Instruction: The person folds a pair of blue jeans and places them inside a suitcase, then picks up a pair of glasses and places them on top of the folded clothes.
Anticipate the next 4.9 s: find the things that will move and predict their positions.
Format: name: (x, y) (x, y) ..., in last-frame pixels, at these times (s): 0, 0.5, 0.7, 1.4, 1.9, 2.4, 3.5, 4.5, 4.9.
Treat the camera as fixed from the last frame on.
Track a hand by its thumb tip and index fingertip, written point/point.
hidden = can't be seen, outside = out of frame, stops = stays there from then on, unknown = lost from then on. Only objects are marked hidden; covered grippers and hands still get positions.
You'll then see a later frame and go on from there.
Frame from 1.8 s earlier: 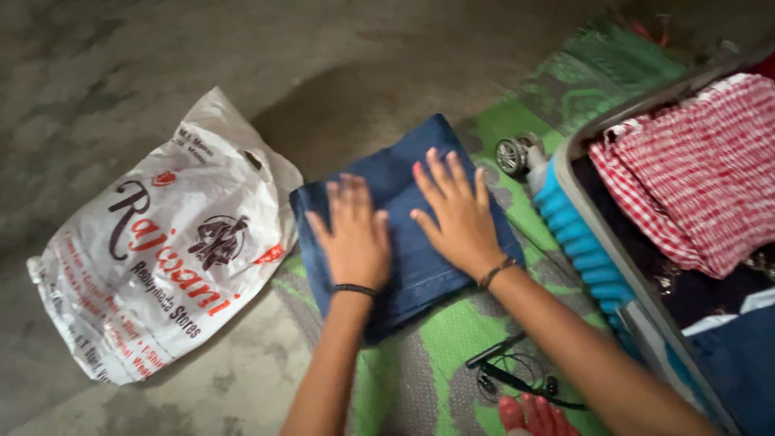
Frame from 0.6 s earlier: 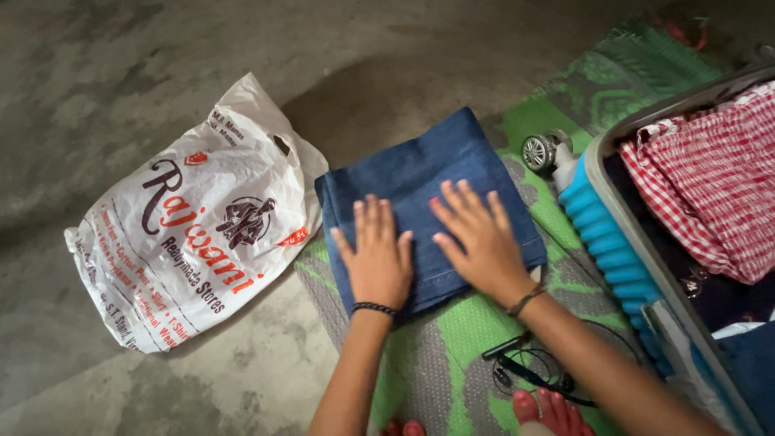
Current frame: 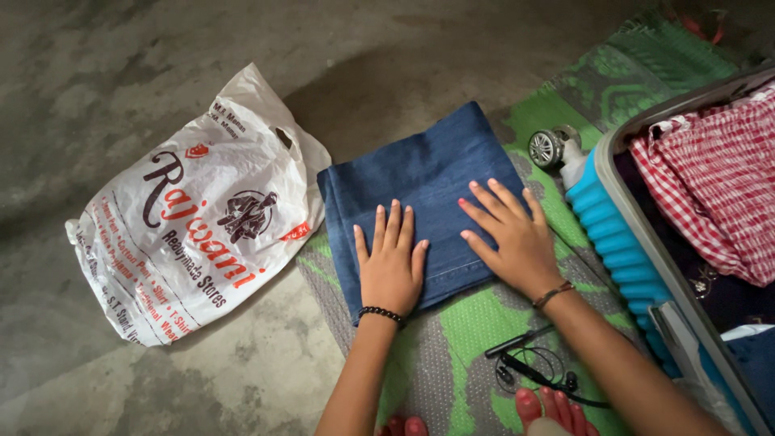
folded blue jeans: (429, 211) (429, 211) (429, 211) (420, 217) (426, 224) (324, 227) (422, 241) (412, 244) (413, 245)
left hand: (424, 242)/(406, 208) (393, 220)/(371, 186) (429, 195)/(410, 160) (373, 262)/(331, 236) (380, 273)/(348, 266) (292, 235)/(307, 216) (411, 287)/(391, 243) (438, 340)/(446, 325) (432, 333)/(432, 320)
right hand: (465, 237)/(460, 202) (460, 194)/(470, 149) (430, 200)/(421, 165) (485, 221)/(507, 170) (489, 234)/(517, 218) (421, 269)/(432, 254) (505, 216)/(498, 209) (509, 167)/(516, 169) (517, 170)/(527, 158)

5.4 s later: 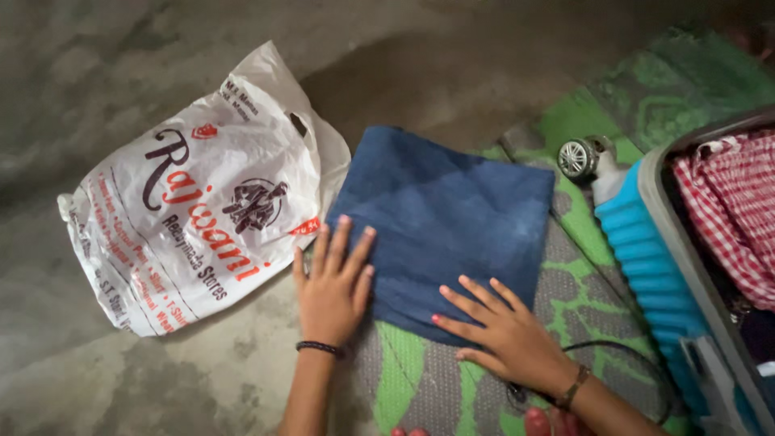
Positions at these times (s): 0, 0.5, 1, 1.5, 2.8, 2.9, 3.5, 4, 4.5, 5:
left hand: (371, 266)/(368, 227) (351, 278)/(343, 266) (395, 315)/(376, 305) (481, 310)/(466, 286) (411, 194)/(408, 154) (400, 196)/(396, 155) (382, 215)/(334, 178) (434, 160)/(420, 132) (359, 166)/(353, 147) (416, 214)/(407, 175)
right hand: (456, 355)/(433, 312) (473, 331)/(479, 310) (510, 339)/(491, 272) (507, 194)/(524, 163) (452, 221)/(458, 174) (472, 220)/(484, 171) (500, 183)/(535, 126) (449, 186)/(451, 142) (500, 168)/(508, 128) (459, 220)/(458, 178)

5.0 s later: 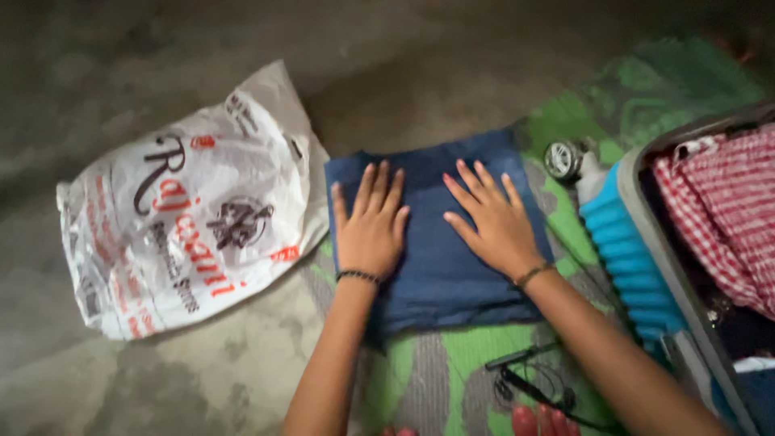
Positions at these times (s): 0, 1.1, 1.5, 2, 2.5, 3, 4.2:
folded blue jeans: (434, 233) (434, 233) (441, 228) (447, 236) (445, 250) (449, 222) outside
left hand: (407, 215)/(398, 176) (371, 252)/(346, 215) (365, 228)/(354, 237) (382, 224)/(390, 220) (363, 231)/(377, 225) (342, 195)/(357, 193) outside
right hand: (449, 222)/(449, 180) (474, 254)/(499, 203) (516, 214)/(562, 195) (501, 225)/(529, 206) (503, 220)/(499, 215) (542, 182)/(513, 184) outside

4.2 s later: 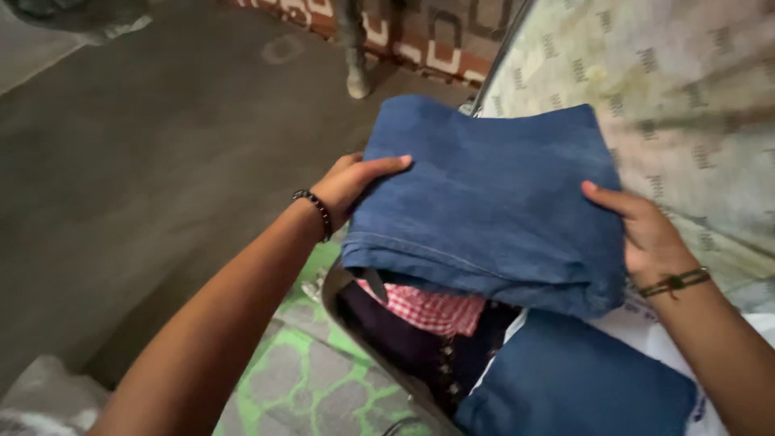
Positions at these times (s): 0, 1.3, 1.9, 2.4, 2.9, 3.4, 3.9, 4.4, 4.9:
folded blue jeans: (490, 206) (732, 218) (722, 206) (731, 206) (741, 213) stops
left hand: (406, 161)/(398, 169) (632, 193)/(618, 180) (615, 194)/(592, 151) (690, 220)/(674, 170) (684, 220)/(670, 172) (666, 264)/(678, 224) (665, 279)/(673, 226) (685, 217)/(694, 179) (653, 195)/(643, 153)
right hand: (589, 185)/(564, 179) (774, 248)/(769, 247) (760, 240)/(771, 247) (695, 230)/(739, 201) (699, 222)/(736, 199) (655, 271)/(680, 230) (655, 262)/(673, 231) (679, 228)/(686, 199) (711, 228)/(750, 202)

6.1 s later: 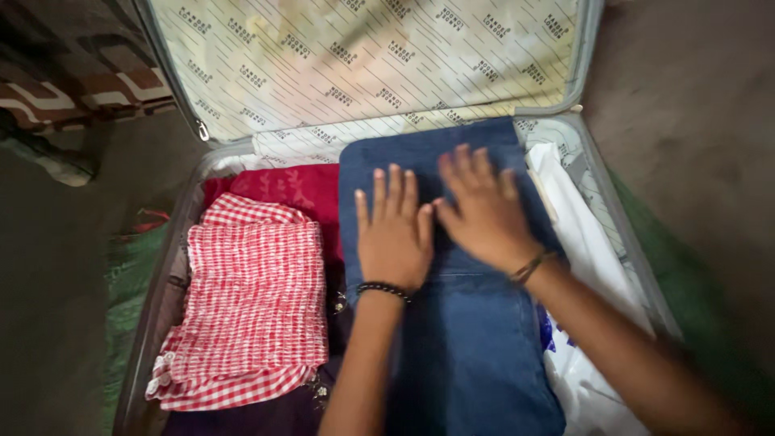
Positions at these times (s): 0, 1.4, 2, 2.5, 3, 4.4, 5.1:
left hand: (422, 210)/(400, 176) (380, 180)/(366, 145) (446, 225)/(432, 192) (366, 236)/(351, 204) (413, 180)/(397, 144) (303, 285)/(295, 253) outside/(146, 426)
right hand: (442, 205)/(450, 160) (428, 189)/(429, 144) (458, 227)/(463, 189) (474, 218)/(499, 180) (424, 191)/(430, 144) (345, 254)/(351, 193) outside/(156, 412)

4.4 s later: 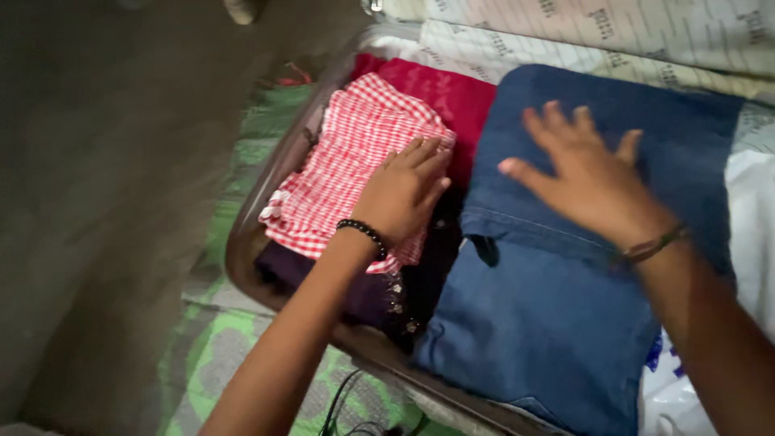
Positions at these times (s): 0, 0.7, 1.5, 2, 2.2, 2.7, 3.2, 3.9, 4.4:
black neckband earphones: (357, 412) (357, 412) (357, 412) (335, 407) (285, 381) (278, 401) (233, 370) (195, 214) (256, 141)
left hand: (443, 184)/(446, 151) (293, 299)/(289, 240) outside/(295, 395) outside/(298, 417) outside/(236, 407) outside/(215, 386) (218, 407)/(219, 393) (195, 252)/(231, 236) (261, 162)/(290, 166)
right hand: (505, 169)/(530, 111) (301, 309)/(297, 233) outside/(315, 422) (355, 435)/(319, 399) (306, 434)/(278, 384) (312, 433)/(273, 370) (250, 416)/(260, 347) (211, 323)/(216, 318) (310, 262)/(314, 280)

